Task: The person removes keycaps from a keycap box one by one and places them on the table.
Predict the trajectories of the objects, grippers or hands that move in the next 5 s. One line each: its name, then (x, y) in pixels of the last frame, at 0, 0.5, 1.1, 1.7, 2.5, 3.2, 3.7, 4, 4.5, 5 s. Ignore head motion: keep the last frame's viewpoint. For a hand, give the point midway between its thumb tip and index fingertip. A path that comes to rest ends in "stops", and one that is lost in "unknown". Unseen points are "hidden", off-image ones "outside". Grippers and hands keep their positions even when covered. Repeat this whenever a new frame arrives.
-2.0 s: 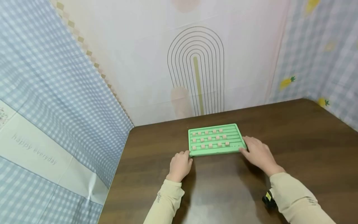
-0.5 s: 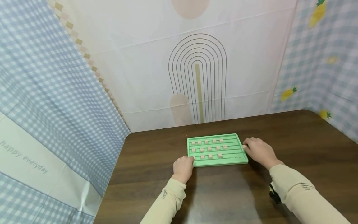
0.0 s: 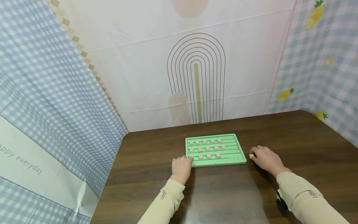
pale pink keycap: (218, 156) (218, 156) (218, 156) (218, 155) (263, 156) (260, 156) stops
pale pink keycap: (209, 156) (209, 156) (209, 156) (209, 156) (209, 156) (209, 156) (209, 156) (208, 155) (208, 153) (251, 138)
right hand: (251, 156) (246, 150) (218, 154) (219, 154) (262, 156) (250, 149) (211, 152) (207, 153) (208, 152) (249, 139)

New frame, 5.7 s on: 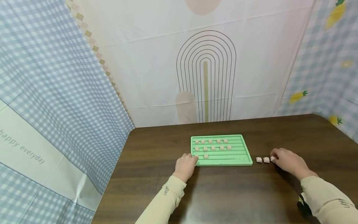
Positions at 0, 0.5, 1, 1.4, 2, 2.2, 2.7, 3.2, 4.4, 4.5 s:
pale pink keycap: (206, 156) (206, 156) (206, 156) (205, 156) (207, 153) (218, 148) (271, 148) (280, 158) stops
right hand: (272, 160) (262, 151) (214, 151) (206, 156) (209, 152) (220, 148) (270, 149) (281, 160) (223, 150) (217, 152)

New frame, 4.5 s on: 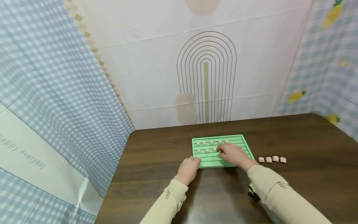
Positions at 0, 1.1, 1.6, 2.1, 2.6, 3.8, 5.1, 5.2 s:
pale pink keycap: (199, 159) (199, 157) (232, 140) (262, 150) (291, 160) stops
pale pink keycap: (231, 148) (231, 148) (231, 148) (231, 148) (231, 148) (231, 148) (258, 150) (259, 152)
right hand: (219, 153) (201, 156) (232, 141) unknown

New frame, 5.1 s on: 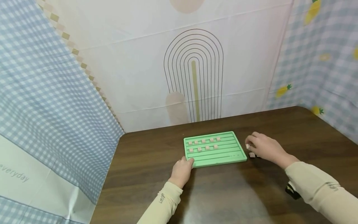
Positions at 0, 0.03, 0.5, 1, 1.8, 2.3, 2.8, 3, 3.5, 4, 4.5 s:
pale pink keycap: (248, 146) (249, 148) (254, 162) (254, 163) hidden hidden hidden hidden (255, 163) stops
pale pink keycap: (216, 146) (216, 146) (216, 146) (216, 146) (216, 146) (215, 147) (216, 146) (218, 143) (253, 148) (261, 162) (262, 163)
right hand: (247, 147) (249, 149) (254, 161) (253, 161) (222, 146) (215, 146) (215, 144) (219, 142) (252, 148) (261, 162) (261, 160)

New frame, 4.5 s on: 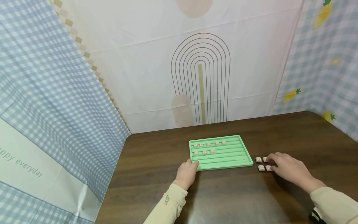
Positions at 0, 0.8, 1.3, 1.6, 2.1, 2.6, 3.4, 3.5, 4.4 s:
pale pink keycap: (213, 151) (213, 151) (212, 151) (211, 151) (231, 142) (276, 166) stops
right hand: (268, 165) (218, 151) (212, 151) (212, 150) (231, 144) (276, 166) (274, 163) (271, 159) (206, 151)

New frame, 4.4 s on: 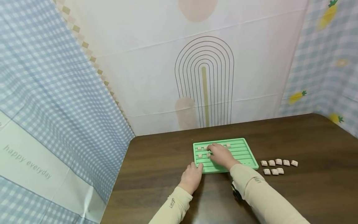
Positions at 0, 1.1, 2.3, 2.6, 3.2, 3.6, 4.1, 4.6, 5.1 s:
pale pink keycap: (209, 155) (223, 145) (288, 170) stops
pale pink keycap: (200, 156) (200, 156) (200, 156) (200, 156) (200, 156) (200, 156) (199, 155) (220, 144) (289, 157)
right hand: (210, 153) (224, 147) (286, 170) (281, 163) (217, 152) (200, 154) (201, 154) (222, 143) (285, 157)

